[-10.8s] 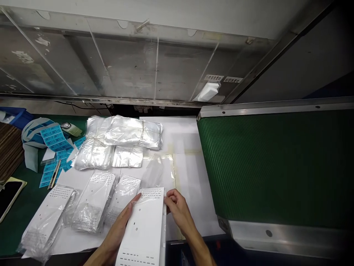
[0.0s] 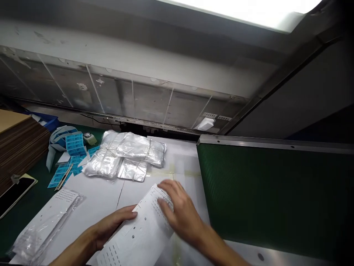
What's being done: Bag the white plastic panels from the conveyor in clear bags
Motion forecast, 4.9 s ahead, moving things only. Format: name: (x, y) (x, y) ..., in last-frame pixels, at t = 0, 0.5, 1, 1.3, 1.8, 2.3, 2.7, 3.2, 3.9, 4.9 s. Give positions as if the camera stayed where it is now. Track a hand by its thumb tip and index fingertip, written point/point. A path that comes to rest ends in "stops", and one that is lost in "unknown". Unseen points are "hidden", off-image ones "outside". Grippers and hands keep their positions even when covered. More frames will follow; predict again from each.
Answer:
white perforated plastic panel: (138, 233) (125, 241) (127, 232) (126, 233) (132, 226) (158, 222) (159, 223) (158, 223) (161, 224) (176, 214)
clear plastic bag: hidden hidden hidden hidden hidden (132, 169) (134, 169) (134, 168) (138, 167) (144, 166)
left hand: (137, 214)/(148, 208) (124, 222)/(132, 233) (122, 216)/(133, 232) (127, 222)/(133, 229) (123, 196)/(125, 202) (141, 177)/(139, 175) (139, 175)/(138, 173) (140, 174)/(138, 174) (141, 165)/(140, 168) (149, 158)/(149, 158)
right hand: (159, 206)/(155, 190) (123, 256)/(120, 236) (128, 243)/(127, 227) (127, 246)/(129, 231) (139, 232)/(136, 226) (165, 217)/(165, 215) (168, 216)/(167, 213) (168, 216)/(166, 214) (171, 217)/(170, 214) (193, 214)/(186, 212)

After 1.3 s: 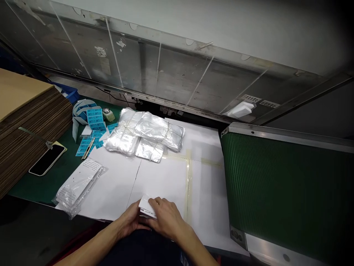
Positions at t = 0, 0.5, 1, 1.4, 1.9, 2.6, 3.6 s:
white perforated plastic panel: (147, 207) (152, 202) (175, 202) (176, 203) (175, 203) (179, 205) (196, 200)
clear plastic bag: hidden hidden (151, 149) (152, 149) (153, 149) (158, 149) (166, 150)
left hand: (149, 198)/(154, 205) (144, 174)/(145, 180) (159, 158)/(157, 156) (157, 156)/(156, 155) (159, 156)/(157, 155) (161, 148)/(160, 150) (172, 141)/(172, 142)
right hand: (151, 220)/(151, 207) (161, 210)/(157, 204) (186, 201)/(184, 198) (188, 200)/(185, 197) (188, 201)/(185, 197) (192, 203)/(189, 198) (220, 206)/(208, 201)

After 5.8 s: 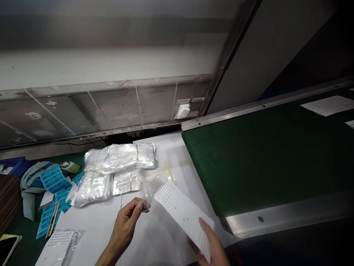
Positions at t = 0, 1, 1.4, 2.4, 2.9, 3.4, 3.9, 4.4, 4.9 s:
white perforated plastic panel: (184, 216) (153, 242) (169, 217) (160, 227) (157, 229) (137, 239) (128, 249) (126, 251) (127, 252)
clear plastic bag: (145, 192) (143, 197) (148, 187) (152, 187) (154, 187) (149, 193) (145, 196) (144, 196) (144, 203)
left hand: (141, 202)/(145, 209) (128, 195)/(126, 211) (138, 202)/(136, 213) (130, 202)/(132, 196) (131, 208)/(134, 200) (127, 205)/(136, 205) (124, 210)/(135, 211) (123, 210)/(135, 209) (121, 213)/(132, 210)
right hand: (199, 223)/(196, 220) (180, 222)/(174, 224) (183, 217)/(184, 218) unknown

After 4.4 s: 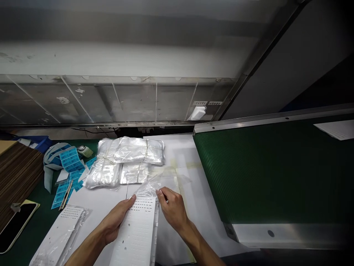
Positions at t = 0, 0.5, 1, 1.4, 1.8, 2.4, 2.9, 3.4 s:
white perforated plastic panel: (136, 233) (136, 234) (140, 234) (140, 238) (140, 248) (138, 236) (139, 255) (124, 218)
clear plastic bag: (155, 188) (154, 194) (152, 207) (147, 222) (145, 239) (135, 245) (140, 259) (123, 222)
left hand: (136, 196)/(145, 198) (134, 198)/(142, 198) (129, 203)/(133, 197) (133, 210)/(134, 202) (129, 225)/(133, 225) (101, 248)/outside outside (106, 231)/(108, 235)
right hand: (161, 191)/(160, 199) (164, 201)/(161, 206) (162, 218)/(162, 229) (161, 222)/(163, 236) (161, 231)/(166, 248) (158, 247)/outside (140, 212)/(139, 232) (134, 228)/(131, 219)

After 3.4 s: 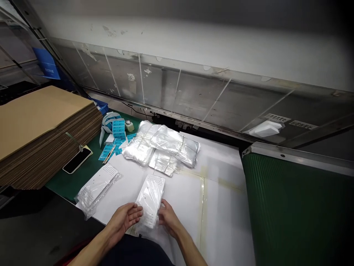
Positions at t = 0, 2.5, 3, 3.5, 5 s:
white perforated plastic panel: (150, 199) hidden hidden (139, 192) (139, 192)
clear plastic bag: (149, 203) hidden hidden (142, 195) (142, 195)
right hand: (157, 214)/(155, 204) outside unknown

